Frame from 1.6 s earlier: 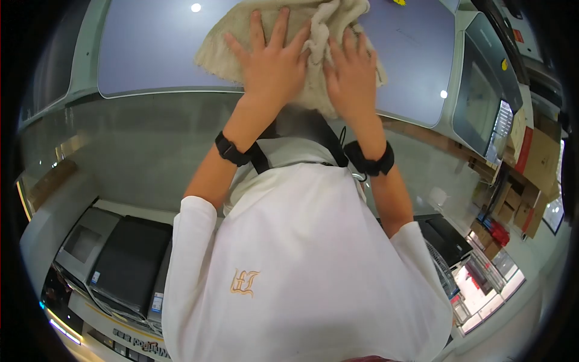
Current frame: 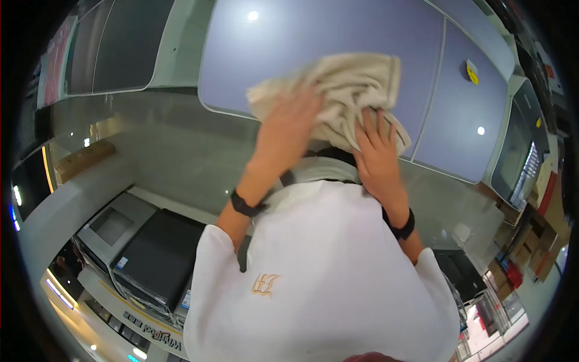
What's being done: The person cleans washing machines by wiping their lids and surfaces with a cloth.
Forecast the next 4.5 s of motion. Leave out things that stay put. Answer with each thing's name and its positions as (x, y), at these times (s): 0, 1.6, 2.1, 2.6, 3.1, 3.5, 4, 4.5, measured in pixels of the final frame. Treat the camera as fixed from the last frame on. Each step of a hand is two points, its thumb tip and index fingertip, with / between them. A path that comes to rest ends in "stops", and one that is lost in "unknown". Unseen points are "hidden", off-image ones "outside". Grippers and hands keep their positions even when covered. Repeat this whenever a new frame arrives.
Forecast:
beige cleaning cloth: (333, 100) hidden (297, 69) (321, 70) (370, 99) (460, 140) (472, 152) (459, 152)

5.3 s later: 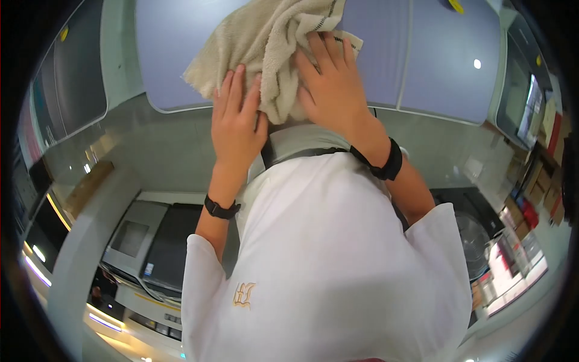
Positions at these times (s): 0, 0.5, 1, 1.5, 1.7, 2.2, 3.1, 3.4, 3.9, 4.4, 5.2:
beige cleaning cloth: (270, 52) (198, 61) (189, 68) (202, 71) (210, 68) (270, 61) (435, 72) (431, 77) (437, 72) (441, 75) (337, 46)
left hand: (259, 109)/(265, 77) (168, 60)/(157, 36) (164, 76)/(161, 65) (202, 108)/(181, 81) (214, 107)/(196, 76) (258, 105)/(264, 74) (421, 84)/(435, 58) (416, 98)/(427, 71) (424, 82)/(437, 52) (422, 102)/(438, 73) (317, 98)/(312, 57)
right hand: (308, 82)/(302, 49) (237, 57)/(231, 21) (206, 79)/(189, 49) (256, 103)/(232, 72) (263, 101)/(238, 70) (338, 104)/(322, 85) (456, 99)/(464, 82) (457, 115)/(464, 99) (453, 110)/(461, 91) (444, 114)/(450, 95) (358, 88)/(362, 61)

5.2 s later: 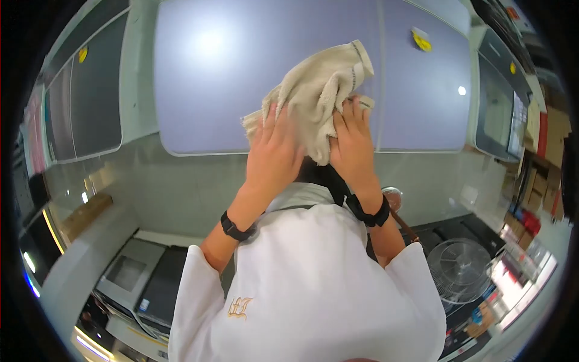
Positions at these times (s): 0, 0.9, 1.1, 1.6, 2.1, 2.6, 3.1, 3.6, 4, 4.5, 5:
beige cleaning cloth: (315, 100) (211, 102) (144, 103) (91, 129) (90, 126) (87, 124) (92, 123) (95, 129) (95, 127) (98, 119) (101, 105)
left hand: (300, 146)/(294, 111) (200, 152)/(196, 125) (137, 151)/(128, 126) (93, 156)/(85, 144) (92, 152)/(84, 138) (93, 137)/(81, 125) (95, 131)/(82, 118) (97, 129)/(90, 113) (98, 128)/(91, 113) (96, 122)/(90, 103) (94, 115)/(92, 91)
right hand: (335, 134)/(337, 110) (234, 133)/(222, 111) (167, 137)/(156, 118) (111, 141)/(104, 131) (108, 147)/(102, 131) (100, 136)/(92, 121) (104, 121)/(93, 109) (103, 119)/(95, 104) (102, 119)/(94, 104) (103, 93)/(100, 79) (116, 76)/(104, 72)

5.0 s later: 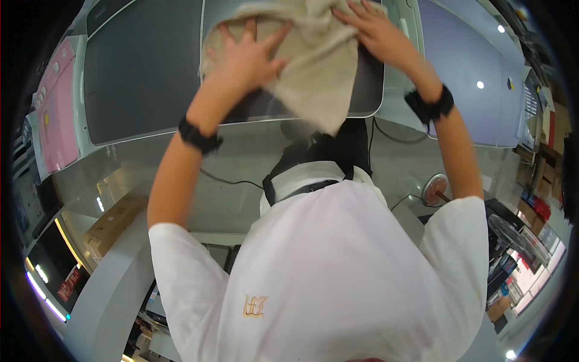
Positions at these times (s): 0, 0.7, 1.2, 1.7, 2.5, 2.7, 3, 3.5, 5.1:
beige cleaning cloth: (303, 52) (297, 21) (296, 44) (274, 88) (192, 65) (173, 53) (157, 54) (120, 107) (139, 54)
left hand: (284, 62)/(283, 26) outside (274, 25)/outside (276, 108)/(264, 70) (182, 66)/(149, 53) (158, 53)/(131, 50) (147, 53)/(124, 52) (108, 117)/(96, 108) (123, 52)/(115, 44)
right hand: (357, 30)/(333, 13) outside (326, 11)/outside (327, 105)/(306, 68) (212, 48)/(195, 33) (174, 29)/(169, 17) (161, 43)/(149, 30) (108, 91)/(100, 80) (124, 31)/(122, 23)

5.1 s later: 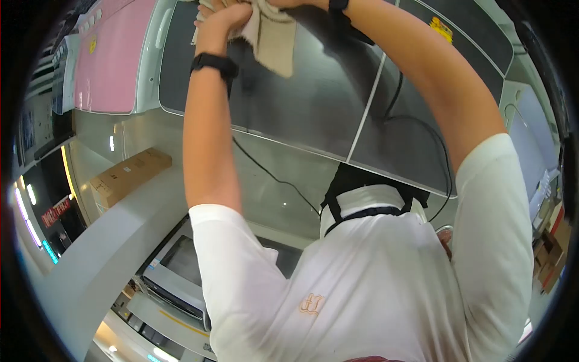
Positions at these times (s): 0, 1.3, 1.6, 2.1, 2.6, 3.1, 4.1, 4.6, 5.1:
beige cleaning cloth: (262, 27) (381, 150) (438, 171) (487, 208) (492, 211) (491, 213) (508, 218) (513, 217) (515, 215)
left hand: (240, 13)/outside (375, 177)/(382, 153) (417, 194)/(425, 174) (477, 212)/(490, 200) (475, 216)/(489, 209) (487, 221)/(497, 212) (502, 221)/(511, 212) (505, 218)/(516, 210) (511, 213)/(521, 207)
right hand: outside (391, 186)/(393, 173) (448, 195)/(453, 184) (487, 219)/(496, 216) (483, 225)/(489, 219) (493, 219)/(500, 211) (512, 222)/(518, 215) (514, 223)/(519, 218) (518, 222)/(523, 217)

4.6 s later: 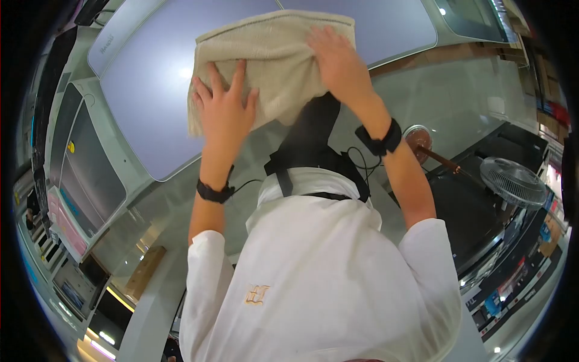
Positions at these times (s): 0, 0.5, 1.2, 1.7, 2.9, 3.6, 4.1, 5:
beige cleaning cloth: (271, 65) (293, 51) (334, 9) (341, 19) (336, 38) (313, 44) (293, 56) (281, 43)
left hand: (255, 90)/(243, 60) (270, 64)/(268, 32) outside (317, 17)/outside (327, 84)/(338, 55) (296, 81)/(291, 52) (288, 95)/(277, 68) (287, 70)/(272, 46)
right hand: (317, 58)/(310, 40) (346, 42)/(338, 23) outside (382, 31)/(377, 12) (358, 70)/(362, 54) (344, 68)/(344, 48) (324, 90)/(319, 73) (293, 58)/(288, 41)

